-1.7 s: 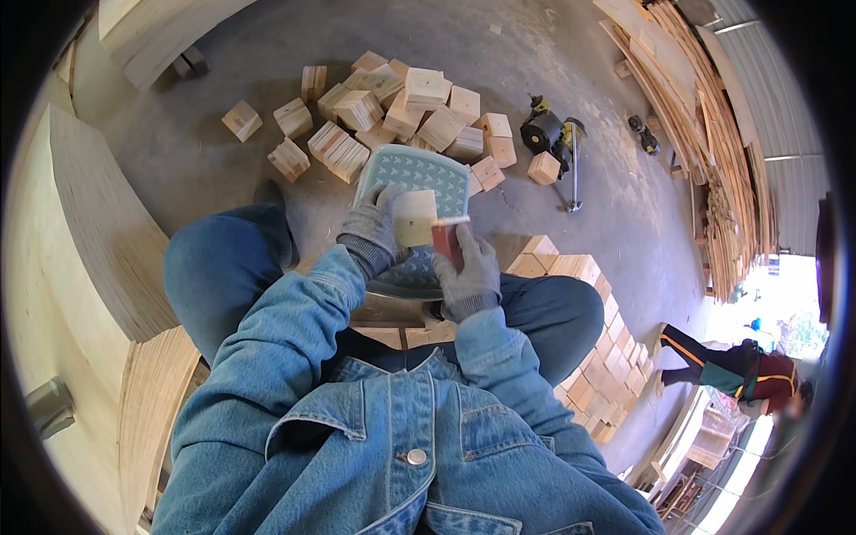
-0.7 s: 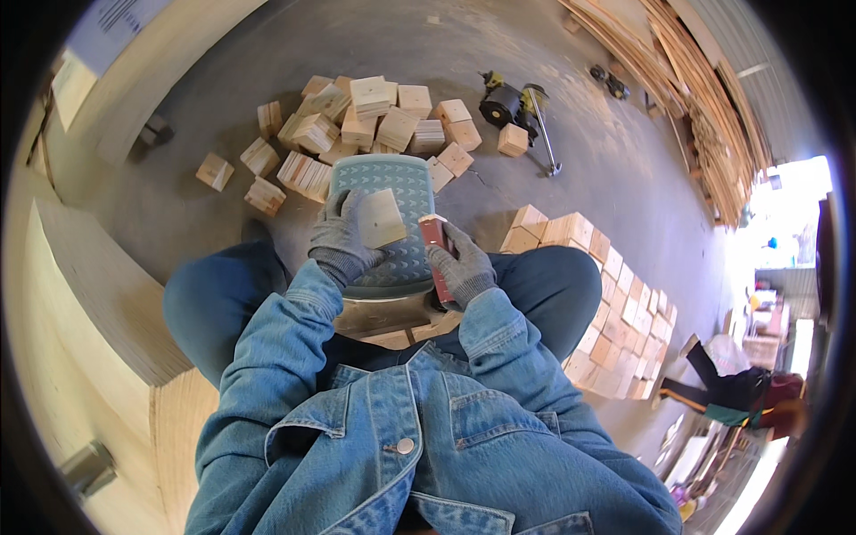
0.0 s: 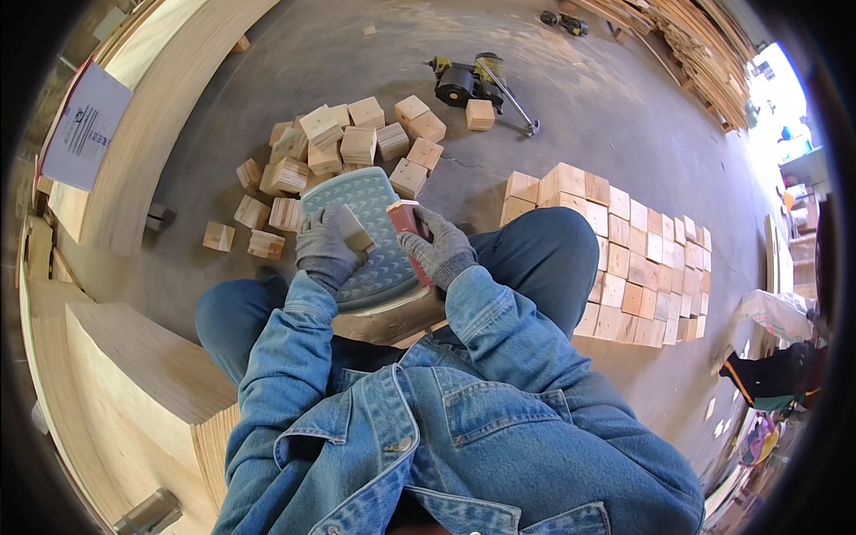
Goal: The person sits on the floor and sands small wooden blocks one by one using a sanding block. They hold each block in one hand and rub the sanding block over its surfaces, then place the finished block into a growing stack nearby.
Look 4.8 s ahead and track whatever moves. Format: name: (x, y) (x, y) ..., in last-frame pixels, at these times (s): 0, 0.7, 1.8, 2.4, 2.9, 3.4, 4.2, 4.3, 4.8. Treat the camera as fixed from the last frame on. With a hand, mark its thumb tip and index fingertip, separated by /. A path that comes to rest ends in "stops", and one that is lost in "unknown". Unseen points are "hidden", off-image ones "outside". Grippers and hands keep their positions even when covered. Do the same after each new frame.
red sanding block: (409, 237) (364, 243) (373, 244) (377, 238) (342, 177) (371, 224) (358, 206) (342, 176) (377, 252)
left hand: (369, 254)/(329, 202) (362, 261)/(325, 216) (376, 250)/(343, 214) (375, 247)/(343, 218) (372, 244)/(344, 218) (377, 247)/(348, 219) (373, 245)/(344, 219) (371, 243)/(341, 218) (376, 245)/(348, 218)
right hand: (400, 239)/(416, 210) (368, 272)/(366, 228) (380, 275)/(369, 234) (384, 269)/(372, 223) (347, 203)/(343, 166) (373, 251)/(363, 208) (363, 234)/(356, 193) (347, 206)/(342, 168) (379, 280)/(368, 237)

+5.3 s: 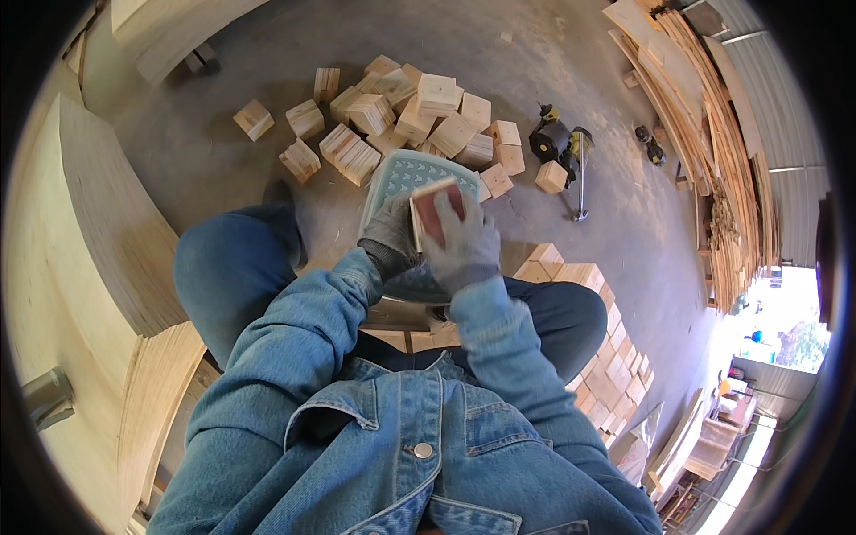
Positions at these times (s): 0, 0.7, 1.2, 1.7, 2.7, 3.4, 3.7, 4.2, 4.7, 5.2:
red sanding block: (437, 210) (428, 178) (421, 207) (432, 261) (447, 235) (460, 252) (454, 167) (467, 242) (473, 227) (461, 174)
right hand: (423, 239)/(438, 194) (414, 211)/(432, 169) (410, 245)/(423, 197) (424, 294)/(434, 247) (435, 265)/(449, 220) (447, 283)/(463, 240) (442, 197)/(461, 159) (452, 268)/(474, 227) (454, 249)/(479, 210) (446, 201)/(468, 164)

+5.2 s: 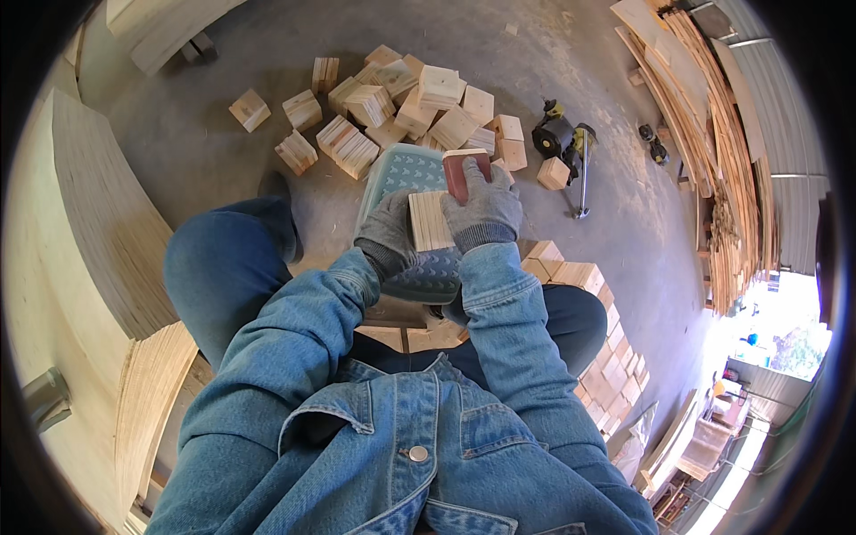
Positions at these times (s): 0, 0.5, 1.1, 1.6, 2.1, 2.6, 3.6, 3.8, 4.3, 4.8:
red sanding block: (465, 174) (476, 231) (477, 254) (468, 183) (471, 203) (472, 244) (456, 201) (452, 171) (432, 209) (431, 255)
right hand: (450, 201)/(474, 164) (458, 254)/(480, 215) (458, 274)/(482, 236) (454, 211)/(476, 174) (454, 228)/(477, 191) (455, 269)/(480, 229) (441, 230)/(461, 189) (438, 203)/(458, 163) (418, 241)/(436, 196) (419, 290)/(432, 241)

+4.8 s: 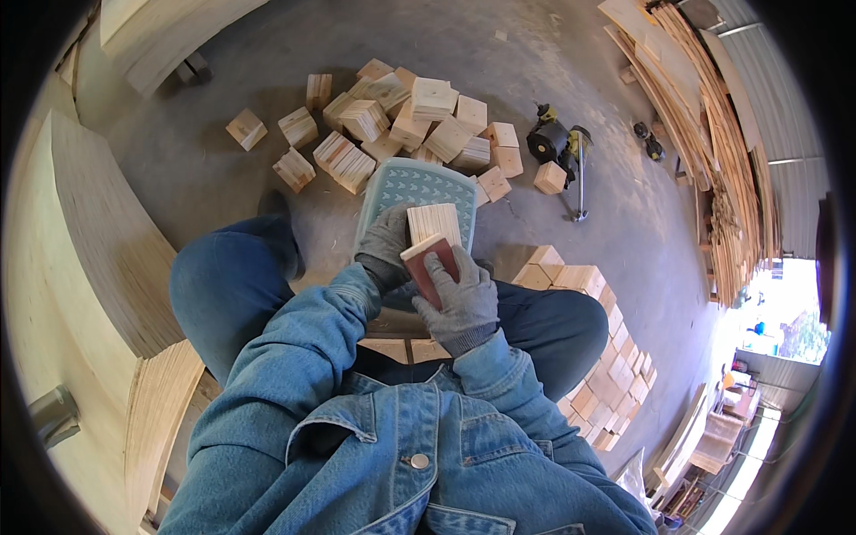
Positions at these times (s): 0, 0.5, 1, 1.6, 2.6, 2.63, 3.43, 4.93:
small layered wooden block: (433, 222) (431, 232) (426, 229) (430, 201) (420, 212) (415, 215) (427, 230) (433, 230)
red sanding block: (431, 266) (459, 176) (478, 237) (467, 233) (453, 216) (451, 202) (457, 200) (464, 201)
left hand: (428, 246)/(418, 210) (420, 240)/(416, 206) (418, 267)/(394, 202) (422, 262)/(407, 213) (425, 239)/(412, 187) (424, 238)/(411, 187) (431, 250)/(421, 204) (432, 249)/(423, 202)
right hand: (420, 301)/(431, 252) (446, 200)/(469, 165) (467, 240)/(490, 216) (455, 245)/(478, 211) (438, 248)/(459, 206) (437, 232)/(458, 191) (443, 225)/(465, 187) (448, 225)/(473, 188)

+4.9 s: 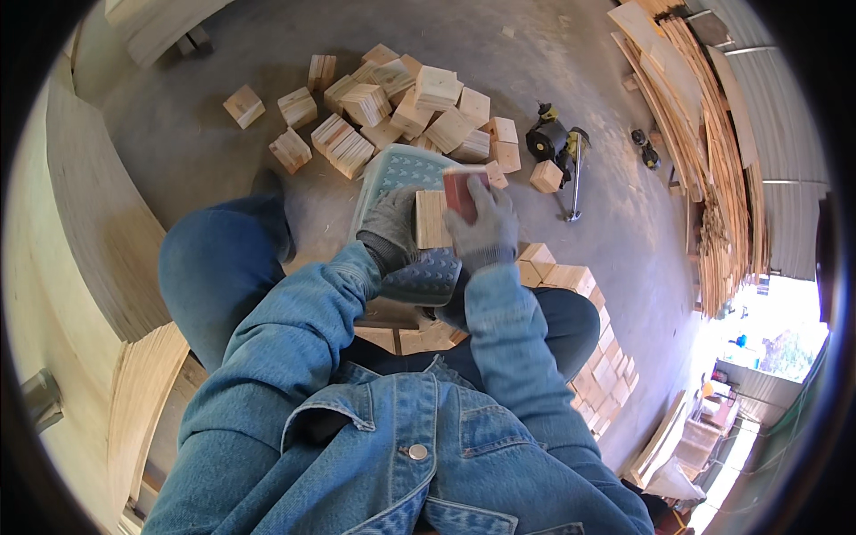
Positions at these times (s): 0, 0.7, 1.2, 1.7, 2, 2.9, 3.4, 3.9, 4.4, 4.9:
small layered wooden block: (431, 219) (427, 212) (438, 206) (424, 223) (441, 212) (442, 211) (449, 196) (421, 230) (437, 209) (423, 222)
red sanding block: (465, 193) (448, 220) (440, 245) (439, 169) (437, 261) (439, 254) (434, 217) (433, 166) (434, 255) (443, 202)
right hand: (447, 216)/(475, 181) (434, 246)/(453, 205) (426, 274)/(445, 229) (423, 196)/(446, 160) (423, 290)/(440, 244) (425, 281)/(438, 238) (418, 249)/(437, 204) (416, 201)/(436, 161) (421, 285)/(435, 240) (426, 232)/(447, 188)

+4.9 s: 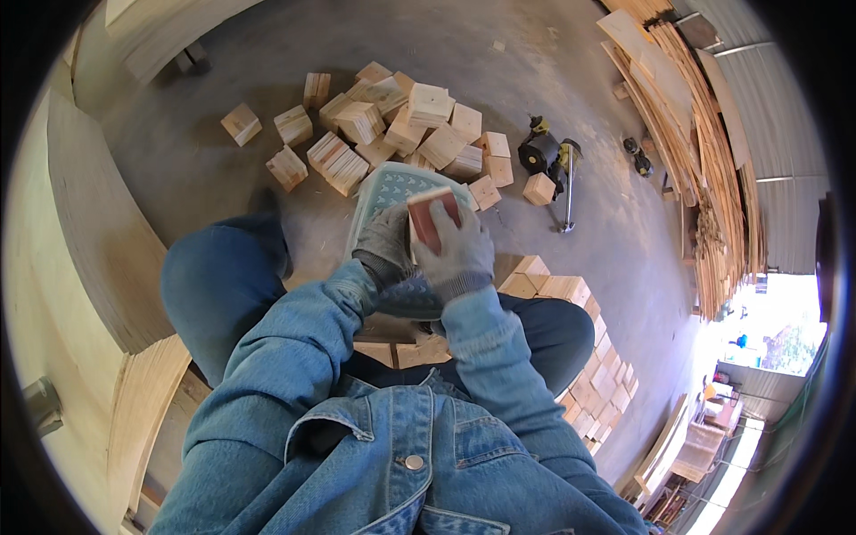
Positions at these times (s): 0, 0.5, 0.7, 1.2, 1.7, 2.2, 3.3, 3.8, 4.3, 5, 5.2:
small layered wooden block: (415, 238) (413, 242) (415, 237) (434, 213) (430, 224) (411, 246) (431, 227) (417, 246) (434, 222) (425, 230) (425, 216)
red sanding block: (433, 218) (429, 203) (432, 190) (428, 232) (428, 265) (418, 182) (427, 271) (429, 186) (426, 253) (420, 276) (416, 230)
right hand: (417, 247)/(437, 204) (417, 231)/(435, 193) (416, 219)/(435, 181) (415, 261)/(432, 217) (417, 298)/(431, 253) (408, 216)/(425, 174) (415, 303)/(429, 257) (412, 214)/(433, 170) (412, 284)/(427, 236) (410, 308)/(422, 262) (406, 264)/(420, 220)

